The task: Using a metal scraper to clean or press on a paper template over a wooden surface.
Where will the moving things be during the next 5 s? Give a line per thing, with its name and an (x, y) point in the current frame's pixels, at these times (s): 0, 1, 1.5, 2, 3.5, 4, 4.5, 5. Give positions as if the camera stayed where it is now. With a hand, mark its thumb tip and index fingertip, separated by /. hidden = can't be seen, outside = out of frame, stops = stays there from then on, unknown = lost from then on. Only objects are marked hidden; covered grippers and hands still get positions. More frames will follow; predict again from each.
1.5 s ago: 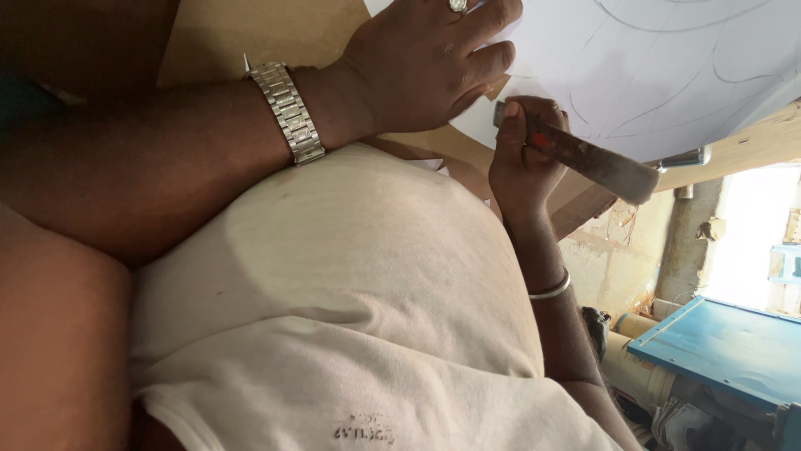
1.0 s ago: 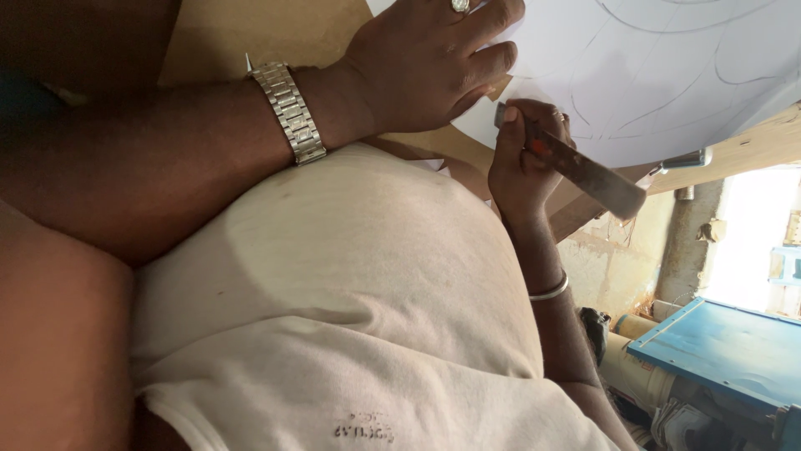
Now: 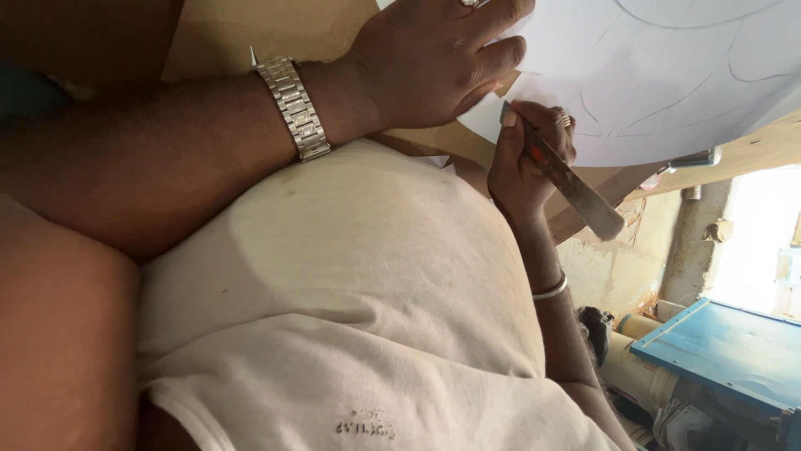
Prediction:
flat metal scraper blade with orange mark: (561, 173) (544, 185) (544, 186) (541, 187) (529, 187) stops
right hand: (509, 110)/(513, 109) (501, 119)/(511, 115) (501, 119)/(511, 114) (500, 119)/(511, 113) (498, 121)/(508, 115) (497, 120)/(507, 114) (500, 123)/(506, 113) (502, 125)/(508, 117)

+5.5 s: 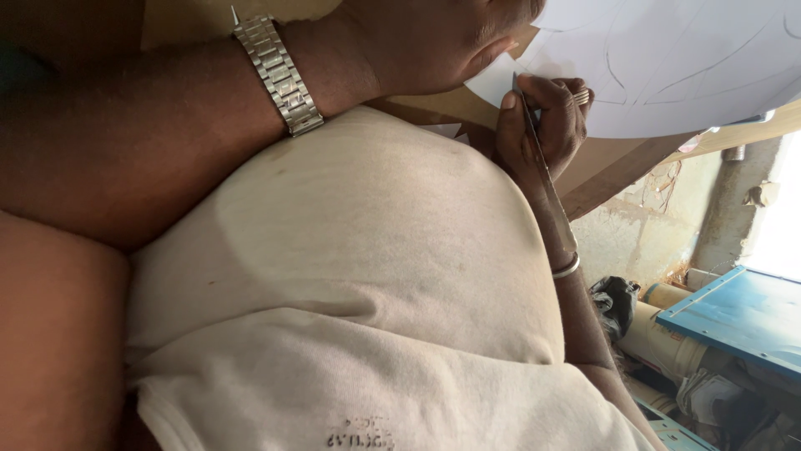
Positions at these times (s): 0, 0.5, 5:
left hand: (520, 46)/(520, 12) (520, 45)/(533, 5) (509, 34)/outside

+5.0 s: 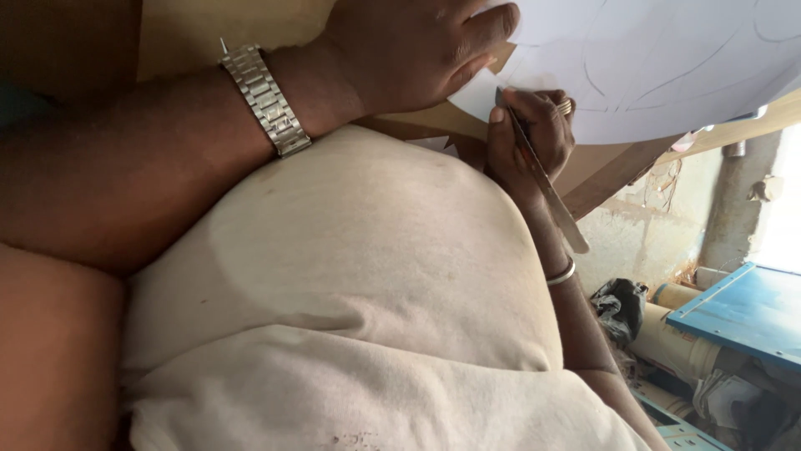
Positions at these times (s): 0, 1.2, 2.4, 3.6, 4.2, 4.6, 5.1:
flat metal scraper blade with orange mark: (541, 173) (633, 102) (630, 84) (604, 96) (645, 147) (663, 142) (669, 140)
left hand: (488, 52)/(495, 20) (481, 98)/(506, 25) (473, 109)/(525, 17) (471, 105)/(523, 15) (474, 108)/(528, 23) (471, 106)/(524, 53) (471, 115)/(523, 52)
right hand: (497, 104)/(508, 98) (556, 53)/(538, 62) (536, 50)/(527, 72) (512, 75)/(506, 91) (577, 92)/(578, 97) (601, 90)/(591, 90) (609, 90)/(593, 92)

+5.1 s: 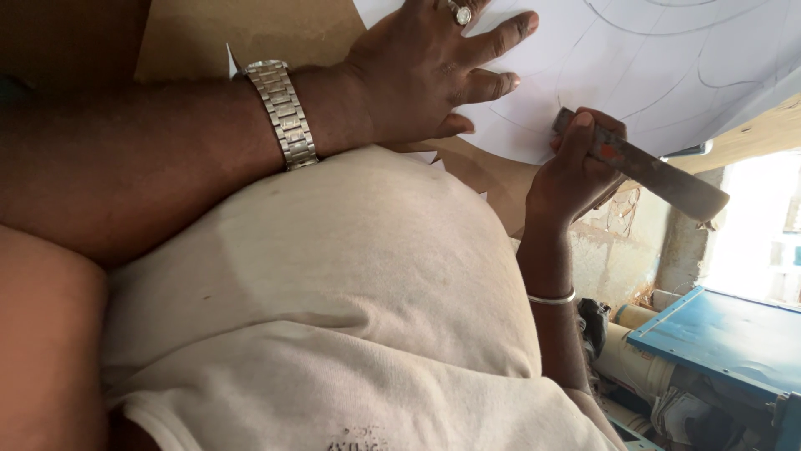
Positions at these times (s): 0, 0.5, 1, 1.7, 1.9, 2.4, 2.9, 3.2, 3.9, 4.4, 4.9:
flat metal scraper blade with orange mark: (641, 165) (643, 163) (653, 141) (638, 142) (634, 139) (633, 165) (642, 174) (629, 179) (622, 185) stops
right hand: (589, 118)/(575, 119) (589, 114)/(577, 115) (583, 104)/(575, 113) (562, 120)/(558, 130) (558, 121)/(554, 132) (562, 128)/(557, 135) (587, 126)/(581, 130) (578, 129)/(573, 134) stops

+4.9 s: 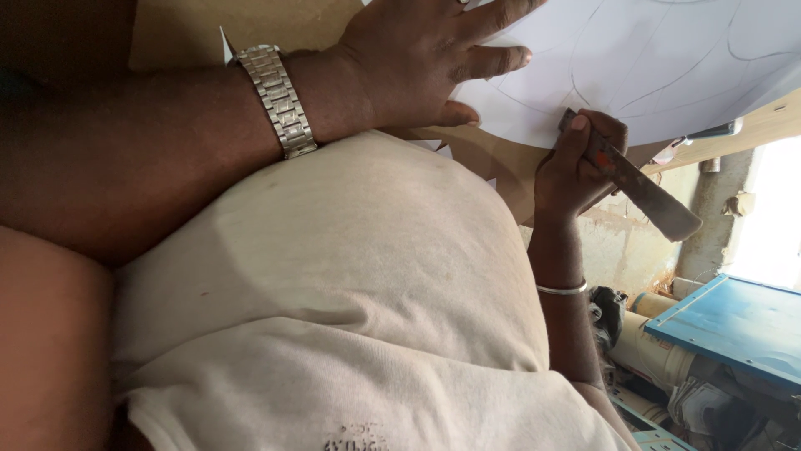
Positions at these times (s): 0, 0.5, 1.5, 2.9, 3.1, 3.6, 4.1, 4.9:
flat metal scraper blade with orange mark: (628, 175) (625, 177) (621, 179) (607, 185) (601, 187) (596, 189) (593, 191) (574, 194)
right hand: (584, 117)/(581, 122) (582, 118)/(581, 121) (581, 119)/(580, 122) (572, 123)/(574, 121) (571, 122)/(573, 120) (569, 123)/(572, 120) (567, 123)/(573, 120) (559, 124)/(568, 123)

